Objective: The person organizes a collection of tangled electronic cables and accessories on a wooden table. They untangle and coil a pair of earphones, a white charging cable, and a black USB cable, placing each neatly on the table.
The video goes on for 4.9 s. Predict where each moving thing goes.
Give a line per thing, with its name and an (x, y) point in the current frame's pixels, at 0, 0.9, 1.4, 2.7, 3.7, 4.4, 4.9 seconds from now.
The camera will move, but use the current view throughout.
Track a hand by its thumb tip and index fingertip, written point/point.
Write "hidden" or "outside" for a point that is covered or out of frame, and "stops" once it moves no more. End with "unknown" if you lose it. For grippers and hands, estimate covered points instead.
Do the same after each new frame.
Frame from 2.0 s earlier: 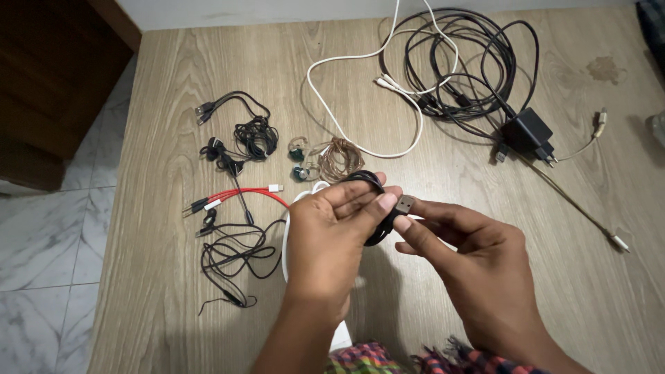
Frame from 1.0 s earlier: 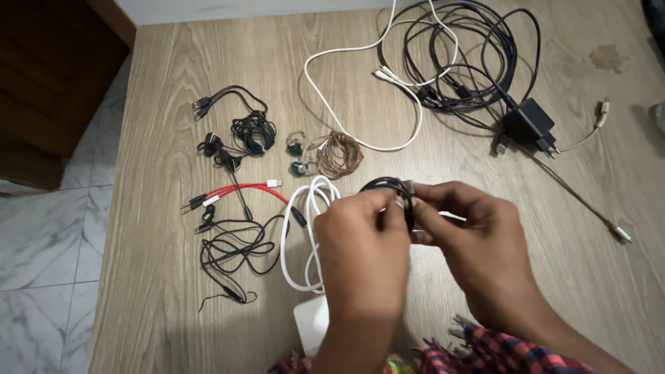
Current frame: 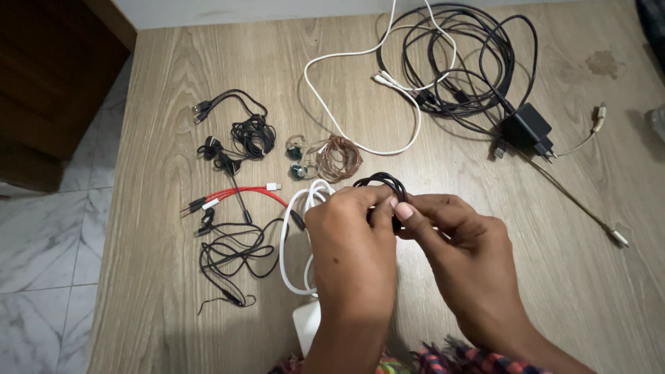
short black USB cable: (384, 192) (382, 242) (388, 261) (374, 250) (379, 228) (366, 235) (373, 245)
left hand: (388, 194)/(387, 185) (386, 194)/(375, 197) (381, 202)/(379, 188) (351, 253)/(359, 227) (289, 238)/(286, 209) (349, 266)/(296, 216) (352, 271)/(303, 212)
right hand: (403, 216)/(397, 210) (399, 228)/(384, 218) (394, 241)/(389, 222) (395, 250)/(383, 231) (397, 225)/(406, 214) (372, 234)/(394, 227) (378, 233)/(398, 226)

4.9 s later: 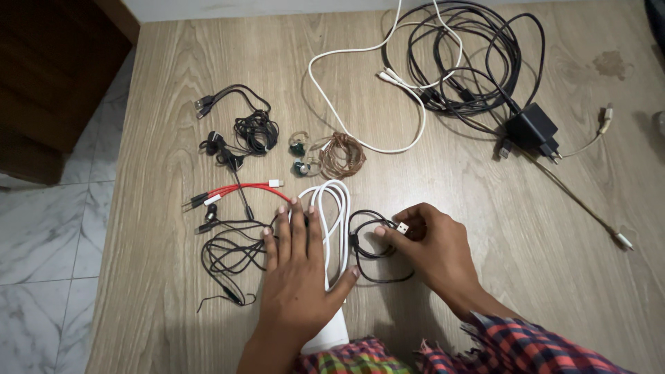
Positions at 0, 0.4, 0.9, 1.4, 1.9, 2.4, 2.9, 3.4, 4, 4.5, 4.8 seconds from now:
short black USB cable: (379, 244) (384, 248) (417, 267) stops
beige braided cable: (548, 173) (548, 173) (548, 173) (517, 166) (419, 166) (416, 171) (413, 220) (449, 203) (483, 212) (490, 202) (457, 217)
left hand: (354, 270)/(306, 209) (357, 271)/(309, 201) (360, 266)/(306, 197) (357, 238)/(319, 179) (391, 242)/(393, 219) (407, 243)/(410, 230) (390, 207)/(413, 227) (464, 365)/(478, 358) (485, 359)/(506, 334) (399, 235)/(389, 173) (414, 188)/(420, 123)
right hand: (381, 232)/(400, 225) (392, 244)/(408, 221) (495, 193)/(515, 182) (527, 203)/(530, 193) (430, 246)/(424, 236) (427, 213)/(400, 228) (427, 249)/(421, 260) (473, 153)/(455, 171) (457, 130)/(442, 141) (461, 141)/(435, 133) (468, 179)/(435, 176)

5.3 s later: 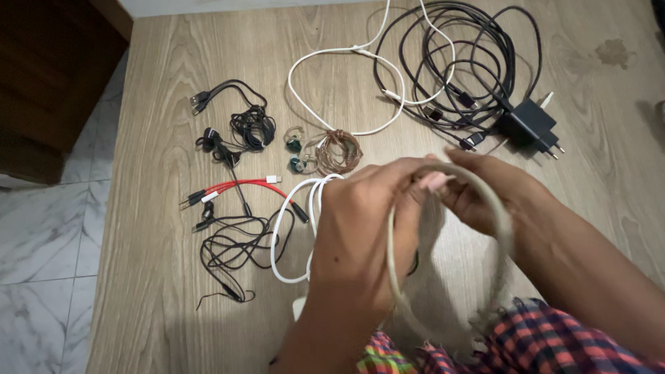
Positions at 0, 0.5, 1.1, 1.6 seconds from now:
beige braided cable: (449, 223) (339, 189) (336, 177) (310, 157)
black wall charger with cord: (528, 124) (492, 139) (480, 141) (469, 142)
left hand: (431, 179)/(442, 167) (402, 142)/(398, 133) (368, 155)/(382, 152) (358, 155)/(363, 149)
right hand: (454, 148)/(437, 160) (473, 161)/(459, 148) (457, 94)/(434, 164) (458, 147)/(447, 174)

